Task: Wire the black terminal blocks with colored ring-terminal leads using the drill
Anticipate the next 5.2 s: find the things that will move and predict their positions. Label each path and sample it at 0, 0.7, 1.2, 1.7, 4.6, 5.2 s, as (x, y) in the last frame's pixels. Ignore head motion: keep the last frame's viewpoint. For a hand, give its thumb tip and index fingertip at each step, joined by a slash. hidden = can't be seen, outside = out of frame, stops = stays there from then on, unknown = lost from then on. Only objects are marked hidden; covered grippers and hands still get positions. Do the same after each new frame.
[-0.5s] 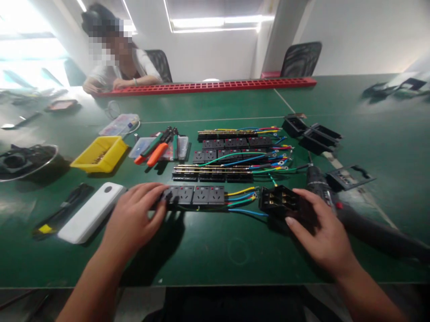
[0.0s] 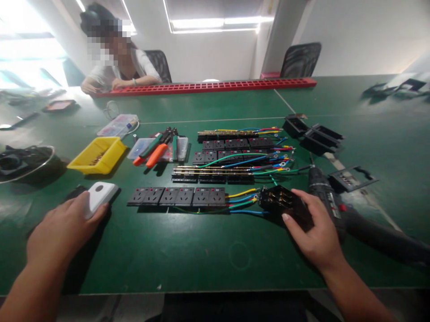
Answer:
black socket strip with colored leads: (178, 197) (176, 198) (154, 199) (145, 196) (157, 202) (157, 202)
black terminal block with brass contacts: (282, 202) (300, 198) (270, 232) (277, 230) (271, 221) (271, 221)
white power bank: (84, 207) (74, 203) stops
yellow plastic parts bin: (98, 156) (98, 156) (98, 156) (98, 156) (110, 163) (111, 162)
left hand: (107, 206)/(93, 202) (209, 209)/(210, 185) (190, 201)/(193, 178) (182, 193)/(181, 172) (123, 153)/(123, 154) (264, 197)/(274, 198)
right hand: (286, 212)/(292, 191) (299, 214)/(309, 190) (283, 241)/(267, 215) (285, 238)/(272, 211) (320, 213)/(317, 198) (316, 204)/(324, 183)

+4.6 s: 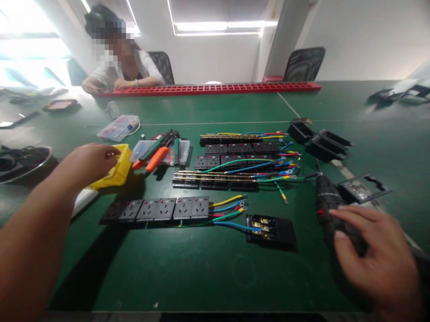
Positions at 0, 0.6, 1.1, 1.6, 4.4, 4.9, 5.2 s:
black and red cordless drill: (341, 224) (341, 222) (356, 236) (358, 246) hidden hidden hidden
left hand: (121, 157)/(122, 157) (271, 209)/(281, 210) (311, 214)/(317, 216) (310, 206)/(314, 206) (335, 226)/(341, 218) (279, 190)/(286, 187) (247, 218)/(249, 214)
right hand: (331, 227)/(328, 211) (324, 216)/(332, 193) (339, 233)/(339, 205) (374, 237)/(354, 213) unknown

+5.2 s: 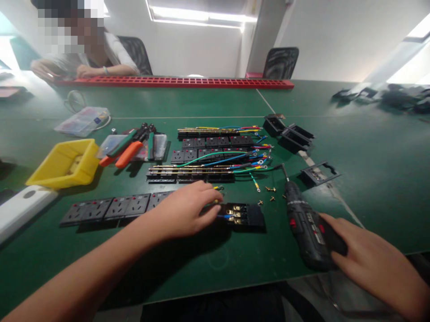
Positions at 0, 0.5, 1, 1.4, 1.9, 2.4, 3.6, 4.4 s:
black terminal block with brass contacts: (245, 216) (245, 216) (243, 211) (241, 208) (237, 211) stops
left hand: (219, 207)/(222, 203) (207, 218)/(213, 211) (191, 209)/(201, 200) (180, 204)/(192, 195) (163, 178)/(162, 158) (174, 199)/(184, 183) (167, 204)/(177, 189) (159, 216)/(169, 189)

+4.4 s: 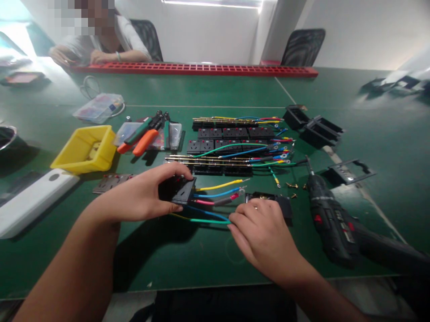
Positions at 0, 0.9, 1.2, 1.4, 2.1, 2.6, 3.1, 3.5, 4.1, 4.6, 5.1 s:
black socket strip with colored leads: (148, 188) (146, 184) (146, 184) (145, 184) (142, 184) (135, 178) (129, 172) (134, 176) (141, 179) (142, 183) (134, 187)
left hand: (179, 205)/(189, 179) (184, 198)/(191, 173) (178, 198)/(184, 172) (178, 199)/(184, 174) (172, 202)/(179, 175) (164, 191)/(171, 162) (157, 185)/(162, 155) (161, 193)/(167, 163) (168, 194)/(174, 169) (178, 196)/(182, 173) (178, 202)/(189, 187)
right hand: (232, 225)/(231, 223) (249, 241)/(242, 243) (255, 210)/(248, 197) (249, 210)/(241, 198) (242, 212)/(238, 212) (244, 188)/(245, 178) (256, 185)/(257, 180) (256, 197)/(256, 197) (246, 205)/(242, 204) (247, 224)/(235, 226) (263, 219)/(251, 197)

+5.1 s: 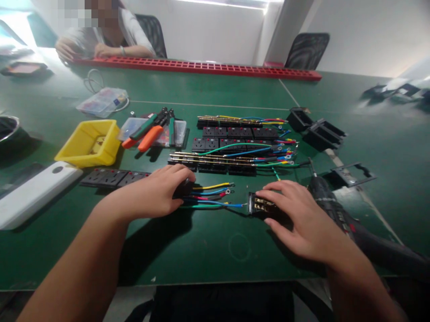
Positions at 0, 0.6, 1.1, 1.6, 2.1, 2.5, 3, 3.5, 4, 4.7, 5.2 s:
black terminal block with brass contacts: (267, 205) (269, 206) (278, 207) (259, 206) (260, 223) (264, 219) (262, 219) (261, 217) (301, 208) (265, 205) (264, 201)
left hand: (183, 199)/(194, 184) (228, 216)/(229, 207) (222, 205)/(223, 204) (248, 233)/(244, 194) (226, 217)/(252, 206) (232, 210)/(247, 197) (234, 210)/(245, 194) (234, 210)/(243, 194) (204, 177)/(207, 172) (199, 180)/(204, 178) (203, 191)/(210, 189)
right hand: (268, 217)/(257, 196) (276, 215)/(268, 194) (282, 219)/(278, 191) (269, 203)/(252, 185) (259, 240)/(260, 211) (254, 244)/(267, 225) (251, 247)/(266, 228) (254, 243)/(269, 226) (306, 223)/(325, 193) (255, 213)/(253, 193) (258, 210)/(251, 188)

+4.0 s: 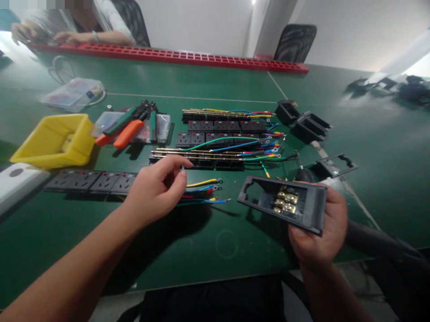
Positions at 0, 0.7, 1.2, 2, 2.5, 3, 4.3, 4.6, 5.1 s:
black socket strip with colored leads: (114, 183) (114, 183) (114, 183) (114, 183) (114, 183) (111, 183) (121, 177) stops
black terminal block with brass contacts: (284, 202) (251, 200) (249, 197) stops
left hand: (186, 174)/(190, 168) (182, 177)/(189, 176) (187, 189)/(195, 187) (219, 212)/(219, 209) (221, 208)/(223, 209) (173, 204)/(192, 184) (147, 170)/(147, 171) (150, 163)/(148, 168) (144, 155)/(148, 160)
right hand: (289, 217)/(308, 186) (242, 208)/(240, 189) (244, 206)/(237, 183) (234, 208)/(230, 206) (246, 205)/(241, 182) (246, 204)/(240, 184) stops

